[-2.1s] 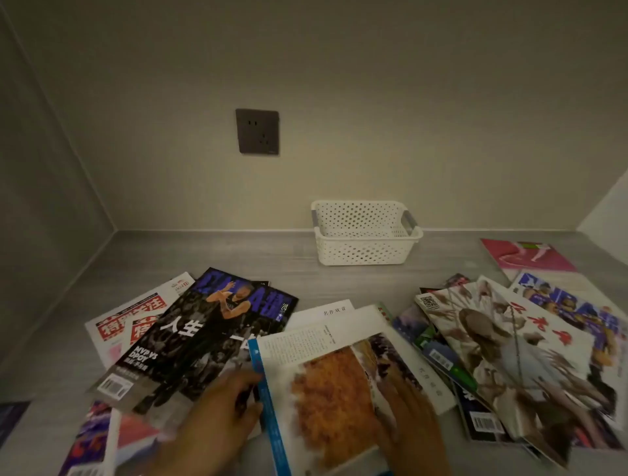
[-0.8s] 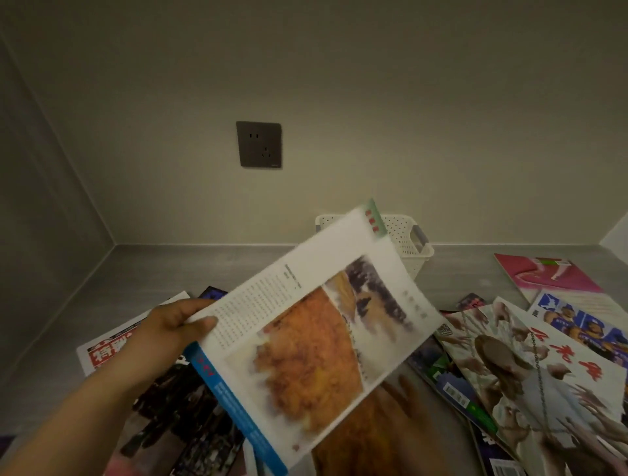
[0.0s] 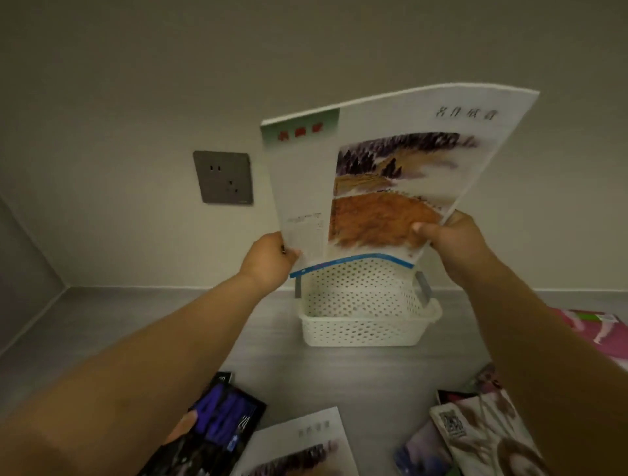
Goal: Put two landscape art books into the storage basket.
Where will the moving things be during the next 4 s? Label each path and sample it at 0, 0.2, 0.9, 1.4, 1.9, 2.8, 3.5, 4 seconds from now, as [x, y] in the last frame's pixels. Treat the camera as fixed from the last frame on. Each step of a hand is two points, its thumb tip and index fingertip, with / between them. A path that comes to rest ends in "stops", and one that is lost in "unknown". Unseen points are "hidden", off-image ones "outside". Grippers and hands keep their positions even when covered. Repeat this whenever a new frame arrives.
landscape art book: [378, 182] [384, 210] [361, 232] [360, 229] [361, 234] stops
landscape art book: [299, 451] [299, 451] [299, 451] [299, 451] [299, 451] outside outside outside
left hand: [296, 247]/[296, 238] [313, 257]/[313, 252] [316, 253]/[309, 251] [308, 237]/[301, 239] [288, 257]/[286, 256] outside outside outside
right hand: [410, 225]/[407, 220] [412, 243]/[410, 237] [406, 257]/[399, 244] [402, 248]/[404, 245] [421, 261]/[424, 250] outside outside outside

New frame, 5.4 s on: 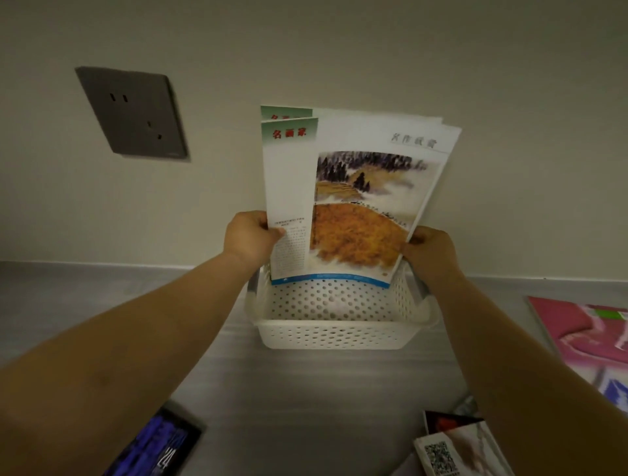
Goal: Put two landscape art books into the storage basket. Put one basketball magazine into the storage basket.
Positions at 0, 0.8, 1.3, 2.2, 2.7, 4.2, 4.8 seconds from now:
black NBA basketball magazine: [157, 447] [157, 447] [157, 447] outside outside [363, 182] [346, 208]
left hand: [279, 226]/[278, 217] [259, 207]/[257, 199] [235, 253]/[238, 239] outside outside [279, 208]/[284, 198] [282, 219]/[279, 213]
right hand: [399, 242]/[395, 234] [403, 233]/[397, 227] [393, 254]/[408, 227] outside outside [412, 224]/[411, 207] [400, 235]/[405, 222]

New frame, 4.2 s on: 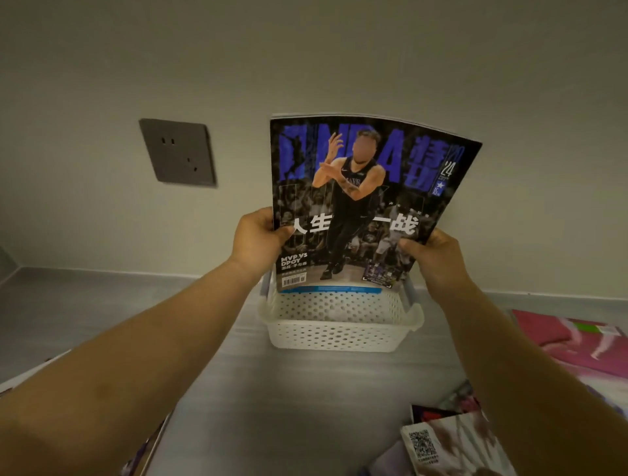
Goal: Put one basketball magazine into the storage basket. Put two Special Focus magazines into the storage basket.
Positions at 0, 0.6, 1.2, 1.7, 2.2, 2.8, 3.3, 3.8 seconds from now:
black NBA basketball magazine: [358, 206] [345, 227] [342, 223] [339, 228] stops
Special Focus magazine with blue and red sky cover: outside outside outside outside outside outside outside [275, 254]
left hand: [288, 226]/[292, 219] [289, 236]/[287, 231] [275, 226]/[275, 226] [167, 353]/[171, 328] outside outside outside [155, 275]/[174, 242]
right hand: [396, 241]/[397, 228] [390, 251]/[395, 240] [393, 245]/[395, 240] [346, 320]/[352, 297] outside/[127, 469] outside outside [332, 307]/[332, 277]

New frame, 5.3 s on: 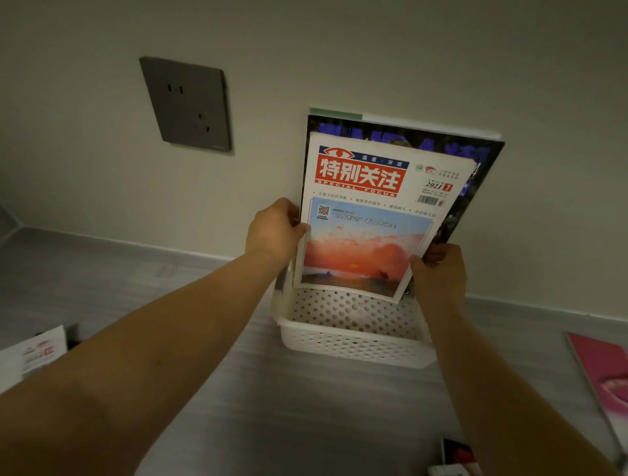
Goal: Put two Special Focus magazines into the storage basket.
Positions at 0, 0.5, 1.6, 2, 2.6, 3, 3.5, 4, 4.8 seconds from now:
Special Focus magazine with blue and red sky cover: [373, 218] [372, 232] [372, 232] [372, 232] [372, 232] [372, 232] hidden hidden hidden
Special Focus magazine with pink field cover: outside outside outside outside [263, 279] [394, 189] [373, 233] [371, 226] [371, 228]
left hand: [303, 219]/[294, 208] [203, 303]/[206, 292] outside outside [65, 303]/[24, 281] [297, 195]/[298, 189] [303, 235]/[305, 230] [306, 224]/[305, 210] [289, 242]/[279, 218]
right hand: [415, 255]/[427, 247] [386, 291]/[393, 266] outside outside/[194, 475] [274, 357]/[292, 316] [424, 231]/[428, 216] [394, 261]/[403, 252] [411, 251]/[426, 235] [432, 261]/[438, 242]

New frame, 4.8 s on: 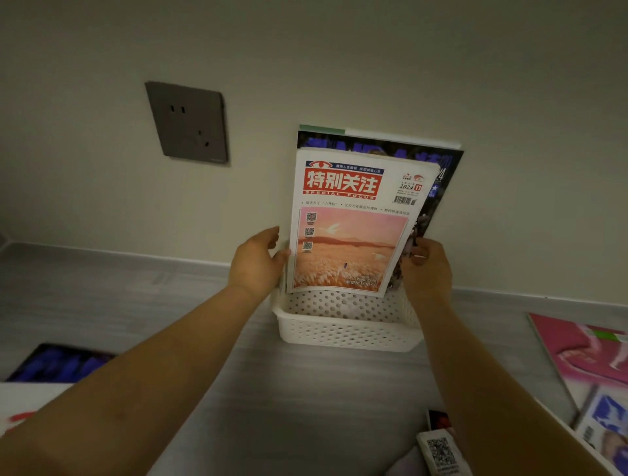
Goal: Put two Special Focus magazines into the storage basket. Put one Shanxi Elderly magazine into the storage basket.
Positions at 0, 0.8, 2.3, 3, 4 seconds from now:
Shanxi Elderly magazine with white and purple cover: [25, 407] outside [315, 239] [374, 230] [363, 217]
left hand: [285, 243]/[274, 223] outside [192, 294]/[155, 313] [315, 248]/[310, 239] [300, 230]/[291, 229]
right hand: [410, 254]/[415, 237] outside/[194, 466] [381, 307]/[375, 287] [425, 252]/[418, 243] [412, 240]/[415, 230]

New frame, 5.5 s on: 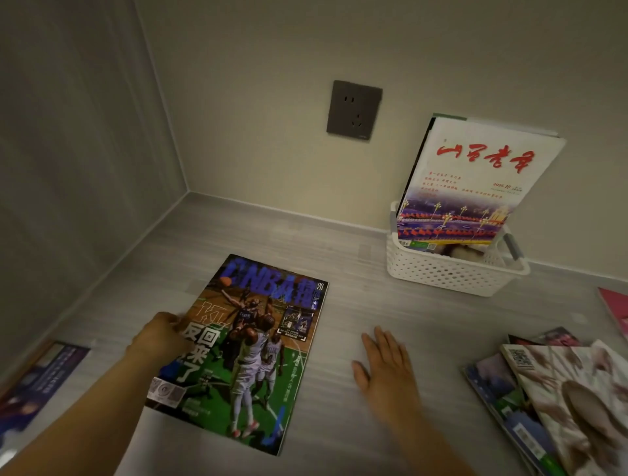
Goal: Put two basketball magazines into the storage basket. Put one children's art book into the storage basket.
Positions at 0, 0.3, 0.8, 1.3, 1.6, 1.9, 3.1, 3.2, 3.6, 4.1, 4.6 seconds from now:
NBA basketball magazine with green court cover: [245, 348] [247, 348] [275, 303] [405, 214] [485, 163] [485, 173] [463, 189] [465, 189] [468, 195] stops
magazine with pale reaching-hands cover: [579, 407] [579, 407] [579, 407] [579, 407] [579, 407] [579, 407] [579, 407] [579, 407] [579, 407] [615, 446] outside
left hand: [189, 353]/[171, 324] [195, 338]/[194, 339] [227, 290]/[235, 290] [361, 218]/[374, 211] [421, 186]/[436, 172] [429, 192]/[437, 185] [407, 201]/[408, 197] [408, 199]/[408, 198] [424, 214]/[417, 202] [533, 395]/[511, 363] [583, 407]/[564, 360]
right hand: [351, 360]/[358, 368] [352, 365]/[362, 323] [360, 304]/[363, 302] [456, 261]/[458, 244] [536, 198]/[545, 183] [529, 191]/[534, 182] [508, 206]/[513, 191] [510, 207]/[514, 191] [524, 220]/[538, 203] [624, 415]/outside [623, 432]/outside

